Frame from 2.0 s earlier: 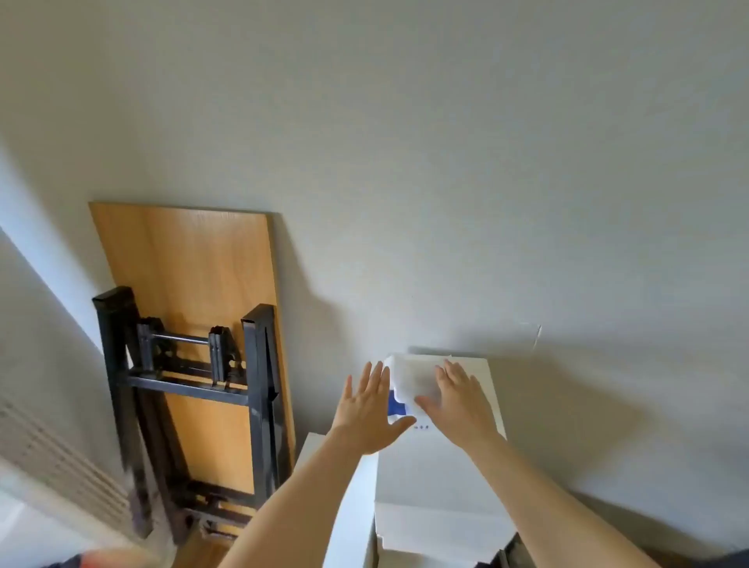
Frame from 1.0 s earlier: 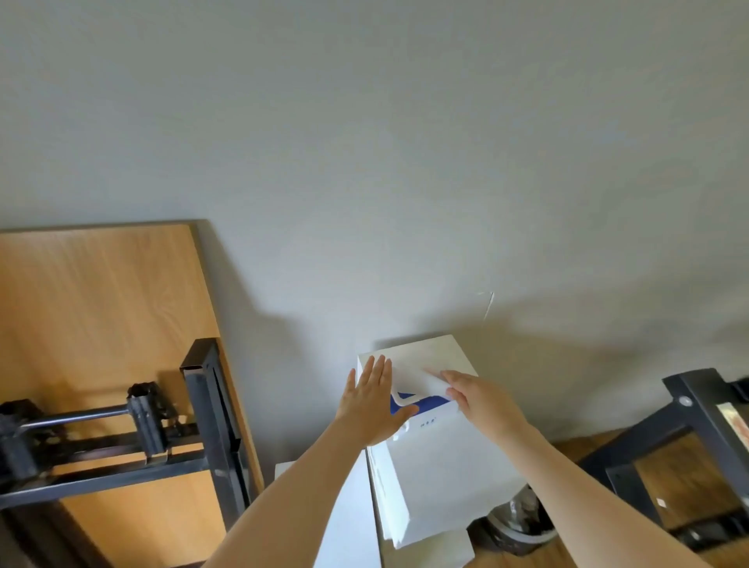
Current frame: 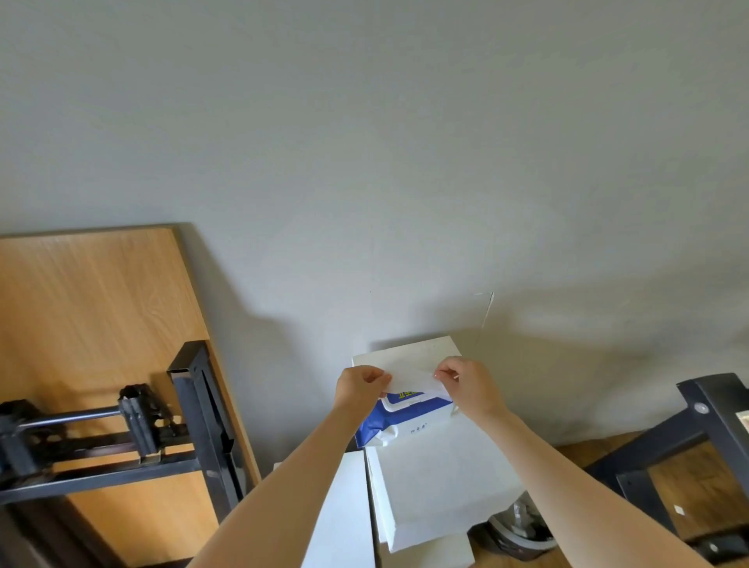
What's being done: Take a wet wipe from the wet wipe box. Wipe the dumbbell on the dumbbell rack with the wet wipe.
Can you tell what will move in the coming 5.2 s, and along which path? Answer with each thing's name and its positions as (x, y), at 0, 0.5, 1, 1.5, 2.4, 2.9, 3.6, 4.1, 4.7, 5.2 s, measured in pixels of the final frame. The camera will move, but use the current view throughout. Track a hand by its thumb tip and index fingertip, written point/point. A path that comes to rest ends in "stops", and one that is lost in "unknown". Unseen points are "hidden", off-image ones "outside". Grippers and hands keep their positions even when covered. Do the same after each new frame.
white wet wipe: (413, 379) (414, 365) (419, 367) (424, 360) (478, 368) (648, 409) outside outside outside outside
left hand: (385, 379)/(388, 385) (386, 370)/(388, 369) (387, 372)/(389, 371) (379, 363)/(386, 364) (469, 338)/(464, 338) (617, 397)/(596, 347) outside outside outside outside
right hand: (440, 374)/(438, 382) (437, 360)/(439, 368) (438, 359)/(442, 368) (454, 337)/(462, 348) (468, 349)/(484, 364) (669, 406)/(646, 374) outside outside outside outside

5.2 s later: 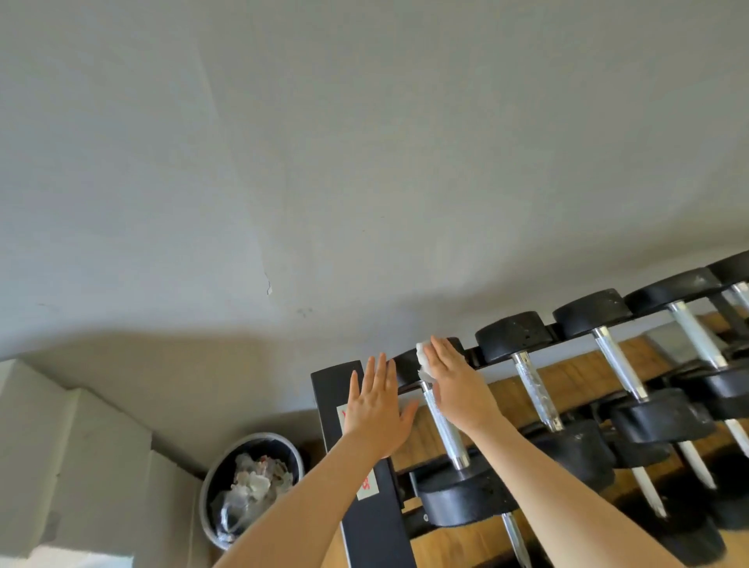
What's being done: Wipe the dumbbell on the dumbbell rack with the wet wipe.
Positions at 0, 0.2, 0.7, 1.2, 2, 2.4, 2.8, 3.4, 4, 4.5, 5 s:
white wet wipe: (425, 358) (420, 362) (423, 362) (421, 363) (419, 361) (416, 367) (420, 361) (423, 353) (420, 363) (414, 362) (453, 365)
left hand: (414, 396)/(390, 354) (410, 388)/(385, 348) (421, 381)/(388, 344) (426, 387)/(388, 345) (417, 392)/(392, 346) (410, 399)/(391, 353) (401, 399)/(383, 351) (413, 394)/(394, 344) (407, 400)/(385, 352) (406, 396)/(384, 351) (423, 410)/(396, 360)
right hand: (432, 379)/(427, 339) (429, 403)/(419, 352) (426, 382)/(417, 351) (434, 384)/(417, 353) (412, 388)/(401, 371) (404, 394)/(398, 375) (399, 384)/(405, 360) (421, 367)/(416, 344) (403, 406)/(396, 374) (403, 395)/(394, 373) (462, 387)/(449, 355)

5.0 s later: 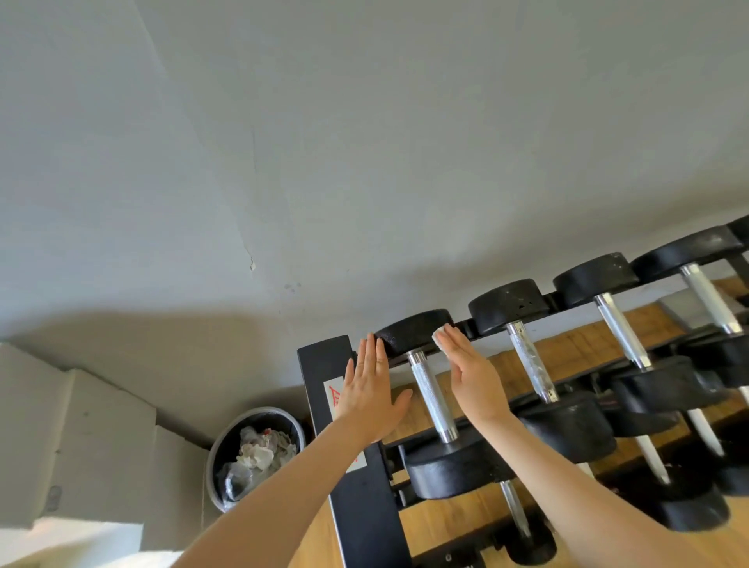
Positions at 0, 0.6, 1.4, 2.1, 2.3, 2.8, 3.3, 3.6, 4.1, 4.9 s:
white wet wipe: (440, 337) (458, 458) (470, 469) (456, 458) (490, 434) (479, 441) (468, 446) (458, 384) (424, 398) (422, 398)
left hand: (407, 385)/(379, 334) (454, 496)/(426, 430) (454, 504)/(423, 430) (449, 515)/(426, 432) (451, 518)/(426, 438) (454, 516)/(425, 436) (454, 487)/(425, 432) (470, 443)/(416, 414) (469, 445)/(403, 444) (470, 447)/(403, 444)
right hand: (449, 360)/(435, 328) (446, 501)/(440, 451) (447, 511)/(442, 457) (473, 498)/(453, 450) (479, 481)/(490, 430) (466, 482)/(474, 434) (490, 484)/(462, 446) (484, 404)/(457, 382) (460, 399)/(430, 407) (468, 408)/(431, 413)

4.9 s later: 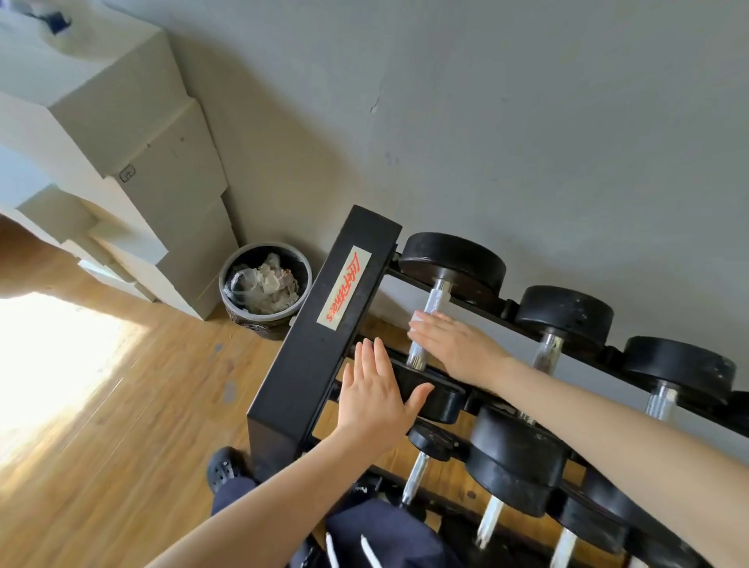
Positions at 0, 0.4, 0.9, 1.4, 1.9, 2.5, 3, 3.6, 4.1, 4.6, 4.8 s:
white wet wipe: (419, 321) (415, 326) (427, 301) (417, 316) (412, 334) (427, 301) (419, 324) (427, 307) (439, 298) (443, 306) (448, 317)
left hand: (425, 378)/(375, 333) (428, 381)/(375, 334) (432, 382)/(376, 334) (429, 382)/(376, 333) (441, 371)/(400, 313) (433, 353)/(406, 312) (430, 354)/(406, 315) (438, 360)/(404, 318) (436, 355)/(408, 317) (433, 356)/(405, 318) (430, 353)/(407, 317)
right hand: (448, 361)/(416, 337) (443, 345)/(412, 338) (431, 331)/(419, 315) (445, 342)/(413, 326) (446, 360)/(408, 329) (435, 342)/(428, 298) (439, 355)/(417, 323) (434, 337)/(424, 304) (438, 330)/(441, 293) (432, 337)/(440, 299) (433, 336)/(453, 295)

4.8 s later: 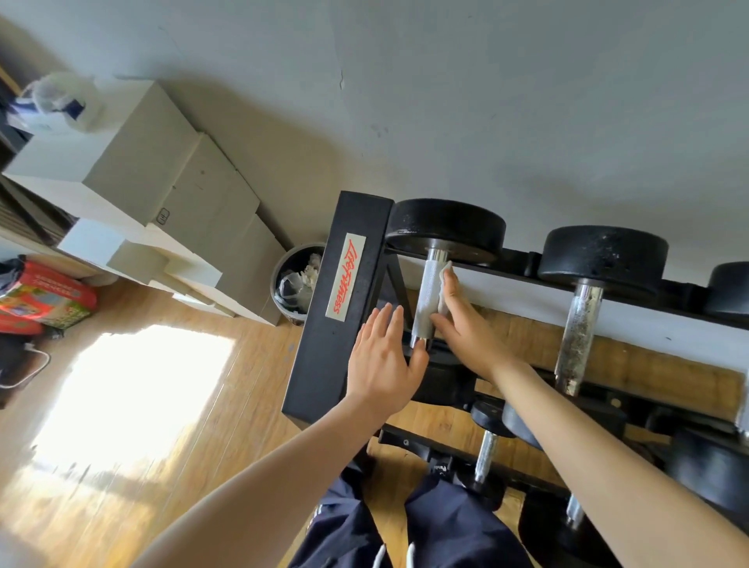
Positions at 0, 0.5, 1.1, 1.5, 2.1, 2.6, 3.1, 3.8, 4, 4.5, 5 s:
white wet wipe: (444, 288) (445, 295) (424, 290) (425, 292) (419, 311) (424, 317) (454, 320) (408, 309) (411, 313) (413, 313) (410, 326)
left hand: (422, 332)/(399, 297) (422, 336)/(400, 299) (420, 338)/(400, 301) (421, 337)/(401, 301) (422, 338)/(401, 300) (421, 336)/(401, 300) (420, 337)/(401, 299) (406, 347)/(369, 318) (406, 349)/(370, 318) (395, 356)/(372, 319) (396, 356)/(376, 321)
right hand: (429, 312)/(447, 263) (443, 282)/(447, 265) (442, 271)/(430, 273) (448, 268)/(425, 274) (441, 282)/(412, 291) (421, 325)/(420, 311) (460, 315)/(450, 308) (400, 298)/(414, 307) (401, 304)/(422, 310) (396, 309)/(422, 309) (403, 322)/(429, 324)

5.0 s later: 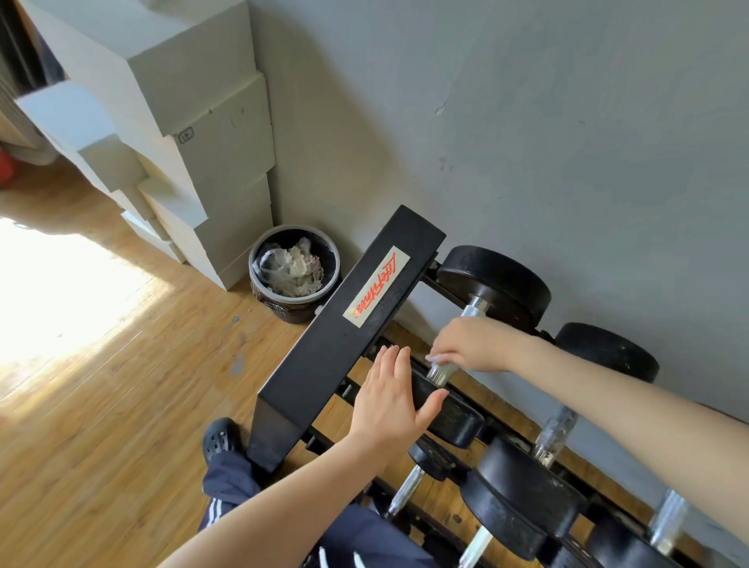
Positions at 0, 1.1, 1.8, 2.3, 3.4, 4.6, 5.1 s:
white wet wipe: (433, 358) (447, 339) (444, 351) (465, 345) (464, 318) (468, 315) (461, 318)
left hand: (445, 389)/(405, 342) (438, 384)/(407, 341) (457, 386)/(436, 340) (458, 383)/(434, 342) (451, 382)/(428, 352) (456, 384)/(434, 350) (449, 382)/(428, 360)
right hand: (431, 354)/(449, 363) (462, 350)/(446, 328) (459, 374)/(447, 336) (469, 362)/(468, 333) (462, 345)/(466, 322) (466, 349)/(453, 324) (453, 347)/(444, 331)

